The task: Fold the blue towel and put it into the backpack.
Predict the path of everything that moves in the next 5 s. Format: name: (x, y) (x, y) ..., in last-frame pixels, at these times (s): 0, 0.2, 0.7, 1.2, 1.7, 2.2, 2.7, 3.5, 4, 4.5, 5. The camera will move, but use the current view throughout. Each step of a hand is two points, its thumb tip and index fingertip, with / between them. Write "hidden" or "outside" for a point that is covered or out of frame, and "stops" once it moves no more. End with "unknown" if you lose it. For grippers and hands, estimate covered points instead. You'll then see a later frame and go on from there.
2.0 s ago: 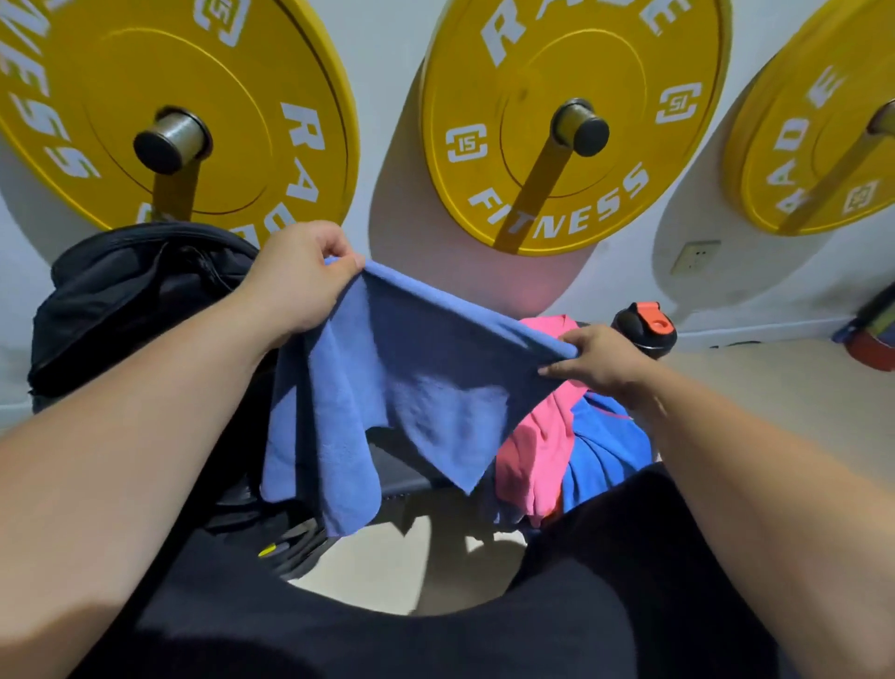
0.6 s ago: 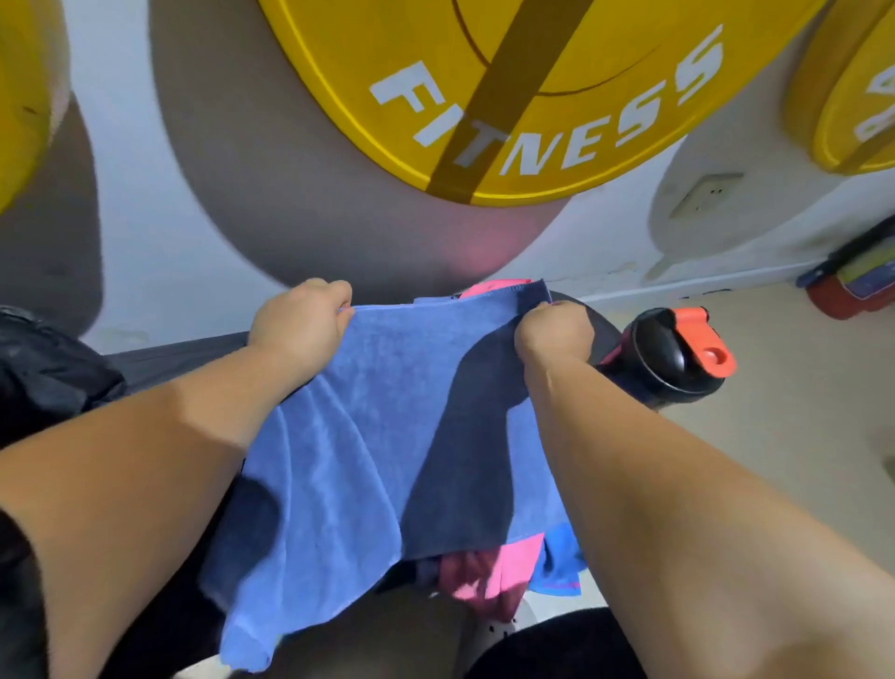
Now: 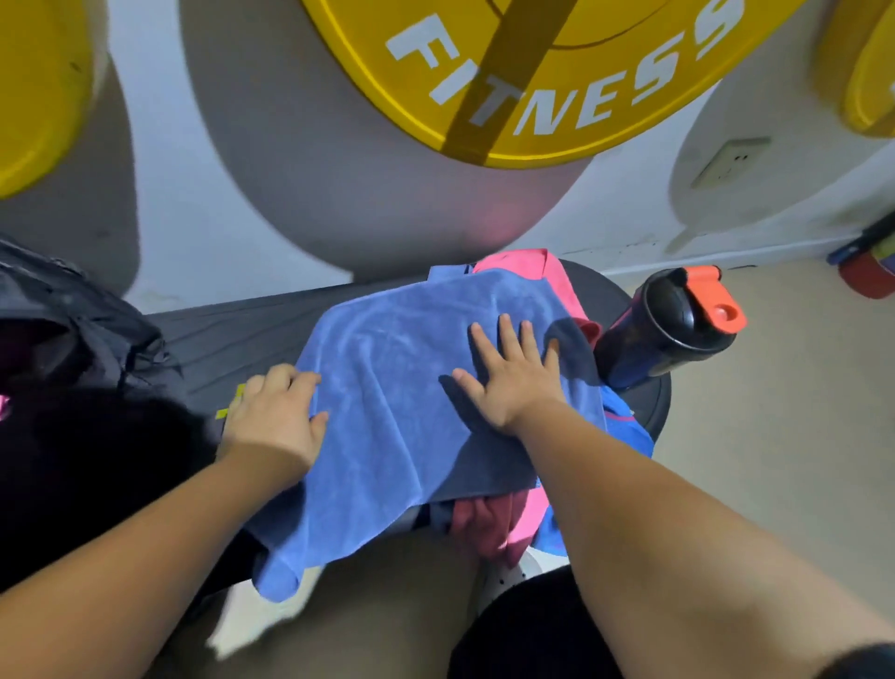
blue towel: (420, 399) (419, 402) (424, 389) (446, 385) (446, 386) (455, 390) (348, 421) (436, 396) (435, 405) (322, 419) (428, 394)
left hand: (319, 417)/(311, 387) (283, 465)/(267, 442) (249, 479)/(246, 484) (301, 506)/(291, 506) (270, 539)/(283, 517) (279, 514)/(283, 512) (163, 522)/(173, 516) (392, 415)/(399, 396) (302, 425)/(321, 416) (53, 487)/(98, 463) (401, 423)/(420, 420)
right hand: (457, 369)/(478, 323) (401, 395)/(409, 343) (363, 469)/(363, 422) (354, 456)/(307, 448) (310, 488)/(281, 481) (353, 401)/(367, 390) (235, 319)/(232, 320) (395, 272)/(401, 275) (382, 281)/(381, 282) (203, 282)/(204, 286) (416, 302)/(412, 287)

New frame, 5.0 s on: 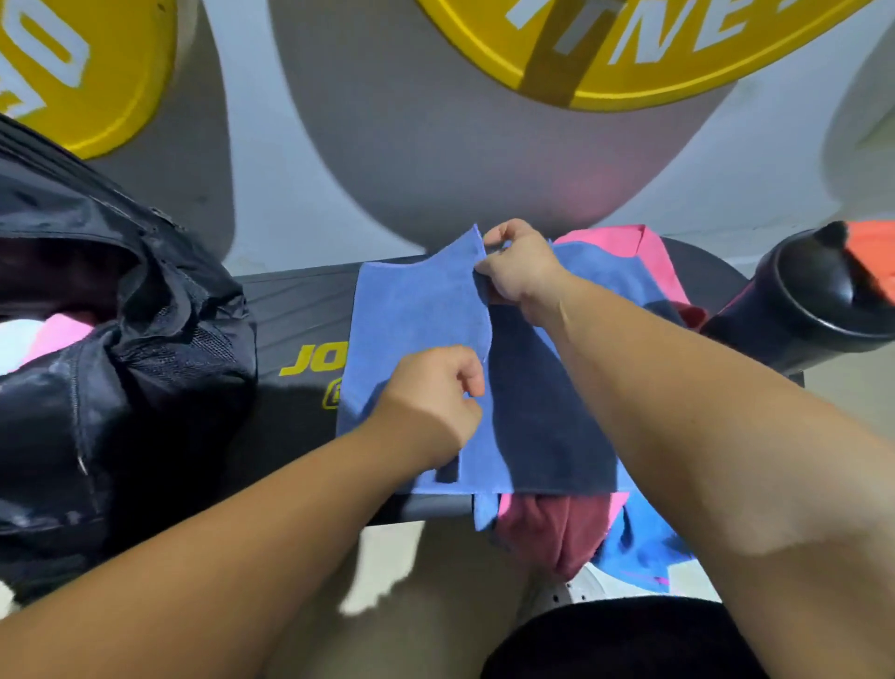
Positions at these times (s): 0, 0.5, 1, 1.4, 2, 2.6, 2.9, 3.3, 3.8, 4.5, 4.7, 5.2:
blue towel: (489, 371) (505, 363) (498, 374) (490, 363) (472, 346) (420, 380) (427, 376) (431, 381) (426, 380) (457, 382) (455, 381) (470, 384)
left hand: (455, 396)/(476, 395) (494, 427)/(519, 403) (389, 390)/(376, 392) (364, 432)/(343, 444) (310, 455)/(307, 449) (389, 434)/(364, 432) (469, 479)/(433, 465) (439, 517)/(424, 485) (423, 480)/(418, 487) (565, 466)/(560, 475) (560, 466)/(560, 474) (606, 498)/(594, 480)
right hand: (487, 273)/(483, 255) (513, 273)/(493, 245) (452, 298)/(451, 277) (362, 338)/(364, 313) (308, 322)/(334, 300) (374, 308)/(381, 279) (478, 353)/(481, 308) (424, 346)/(430, 322) (407, 322)/(420, 302) (561, 325)/(560, 320) (552, 324)/(545, 296) (576, 328)/(578, 312)

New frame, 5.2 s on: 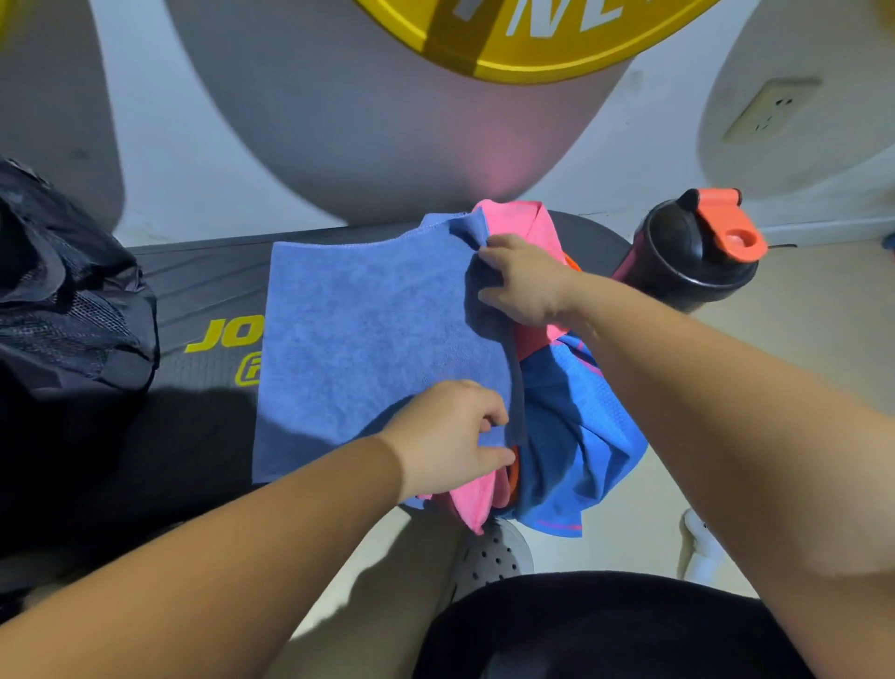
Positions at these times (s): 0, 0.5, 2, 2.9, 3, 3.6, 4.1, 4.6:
blue towel: (387, 350) (396, 355) (214, 374) (339, 326) (340, 333) (338, 379) (334, 384) (355, 379)
left hand: (512, 444)/(503, 430) (355, 298)/(346, 269) outside (200, 236)/(199, 226) (200, 250)/(206, 244) (196, 424)/(195, 431) (276, 390)/(267, 368) (310, 405)/(290, 343)
right hand: (488, 294)/(491, 280) (468, 243)/(470, 224) (578, 214)/(578, 221) (457, 206)/(442, 204) (454, 224)/(445, 221) (495, 399)/(485, 398) (359, 345)/(386, 327) (387, 372)/(428, 309)

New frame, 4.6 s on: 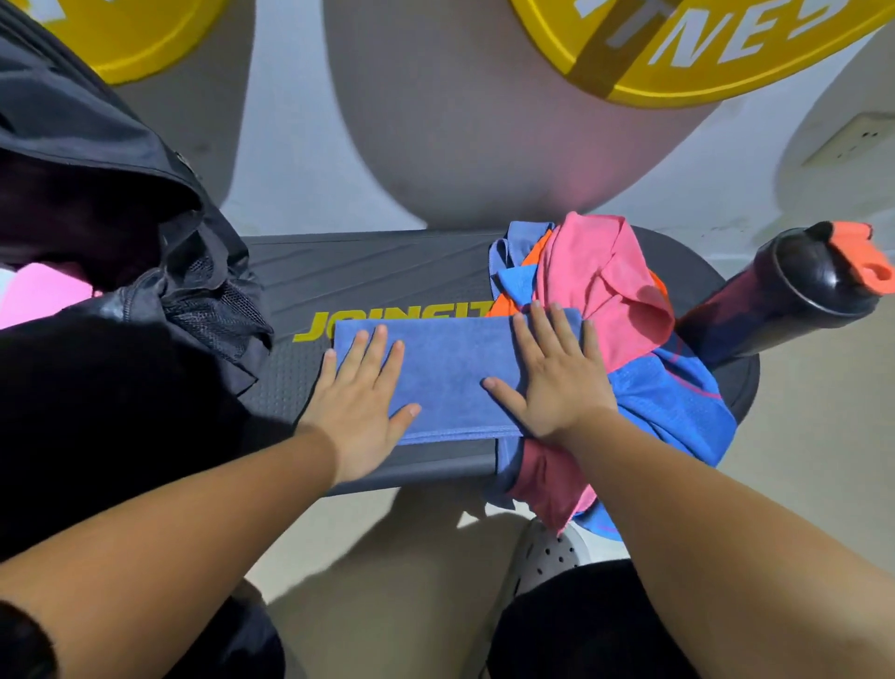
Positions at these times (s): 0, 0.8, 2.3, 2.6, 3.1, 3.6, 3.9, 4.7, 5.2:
blue towel: (454, 378) (442, 378) (470, 379) (471, 369) (465, 373) (459, 374) (460, 375) (420, 389) (417, 353)
left hand: (414, 401)/(392, 340) (371, 397)/(368, 334) (486, 372)/(491, 337) (529, 360)/(521, 319) (473, 388)/(443, 331) (452, 395)/(422, 342) (431, 401)/(416, 358) (398, 399)/(395, 361) (372, 324)/(393, 290)
right hand: (489, 374)/(522, 316) (423, 390)/(451, 328) (554, 332)/(535, 316) (560, 362)/(527, 340) (481, 378)/(481, 321) (472, 381)/(464, 333) (471, 366)/(462, 330) (443, 397)/(434, 304) (452, 339)/(454, 307)

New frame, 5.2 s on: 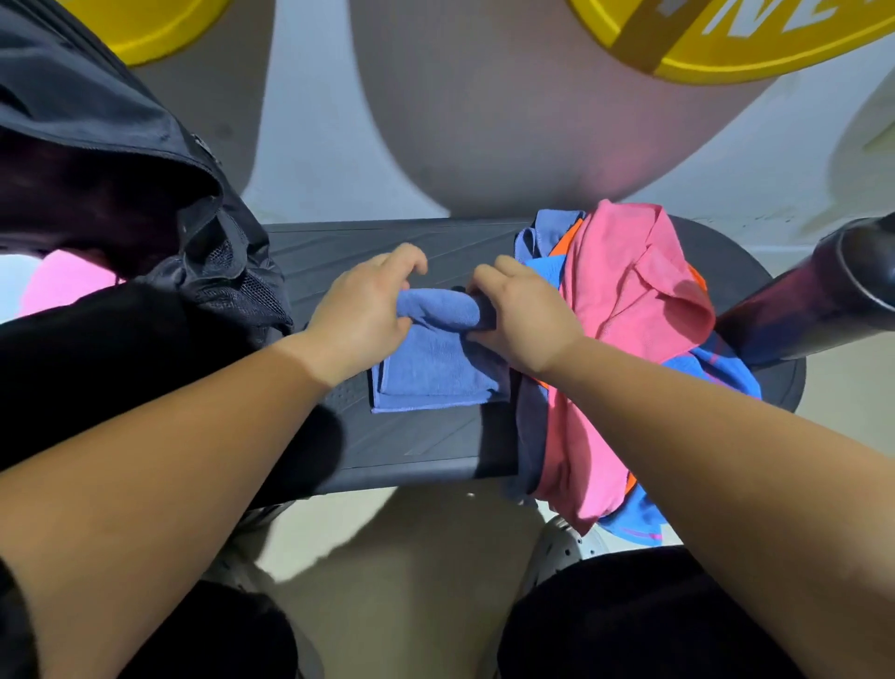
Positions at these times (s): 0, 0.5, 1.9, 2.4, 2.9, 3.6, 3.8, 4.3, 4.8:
blue towel: (439, 347) (439, 380) (424, 356) outside outside (140, 299) (148, 289) (142, 297) (116, 276)
left hand: (394, 316)/(415, 280) (425, 396)/(429, 366) (434, 385)/(447, 347) outside outside (113, 333)/(130, 280) (106, 320)/(160, 271) (117, 332)/(136, 269) (225, 198)/(214, 195)
right hand: (476, 333)/(478, 300) (462, 380)/(469, 353) (457, 324)/(434, 210) (15, 118)/outside (20, 53)/outside (147, 131)/outside (171, 150)/(8, 8) (184, 223)/(44, 73) (435, 315)/(405, 258)

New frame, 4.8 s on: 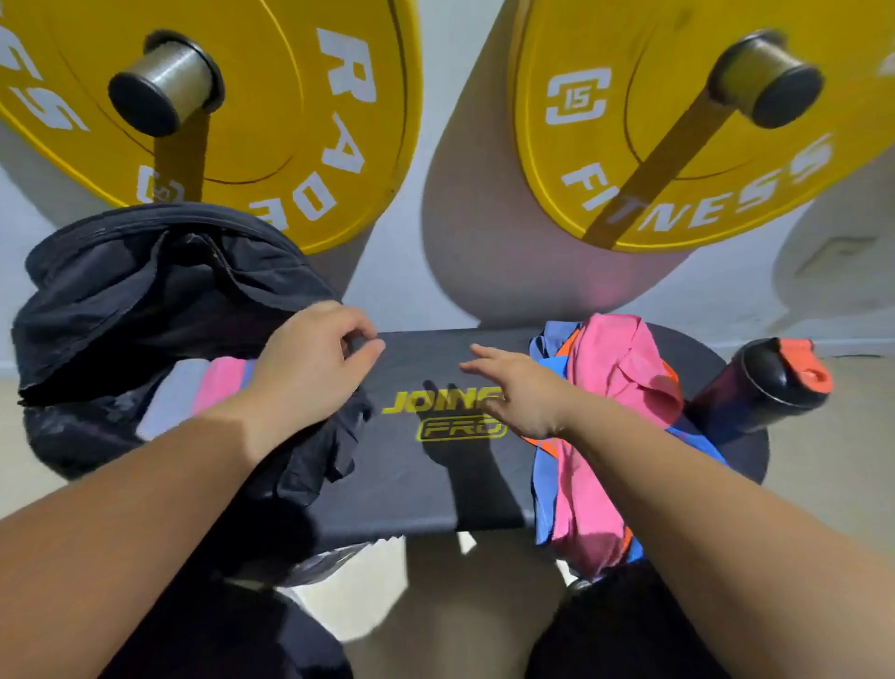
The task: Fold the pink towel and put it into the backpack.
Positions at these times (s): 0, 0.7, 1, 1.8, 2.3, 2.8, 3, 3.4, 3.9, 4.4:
pink towel: (608, 399) (605, 416) (611, 413) (447, 432) (513, 389) (604, 479) (575, 520) (543, 462) (525, 437) (548, 434)
left hand: (376, 343)/(371, 342) (609, 467)/(591, 443) (591, 434)/(592, 446) (437, 360)/(427, 375) (439, 350)/(430, 367) (475, 457)/(456, 467) (490, 411)/(487, 430) (480, 374)/(482, 388) (491, 341)/(487, 345) (444, 455)/(434, 423)
right hand: (481, 404)/(460, 366) (639, 435)/(641, 428) (659, 412)/(639, 386) (618, 416)/(617, 407) (753, 315)/(747, 328) (836, 377)/(831, 391) (771, 381)/(781, 395) (684, 372)/(678, 381) (618, 344)/(645, 332) (546, 403)/(555, 365)

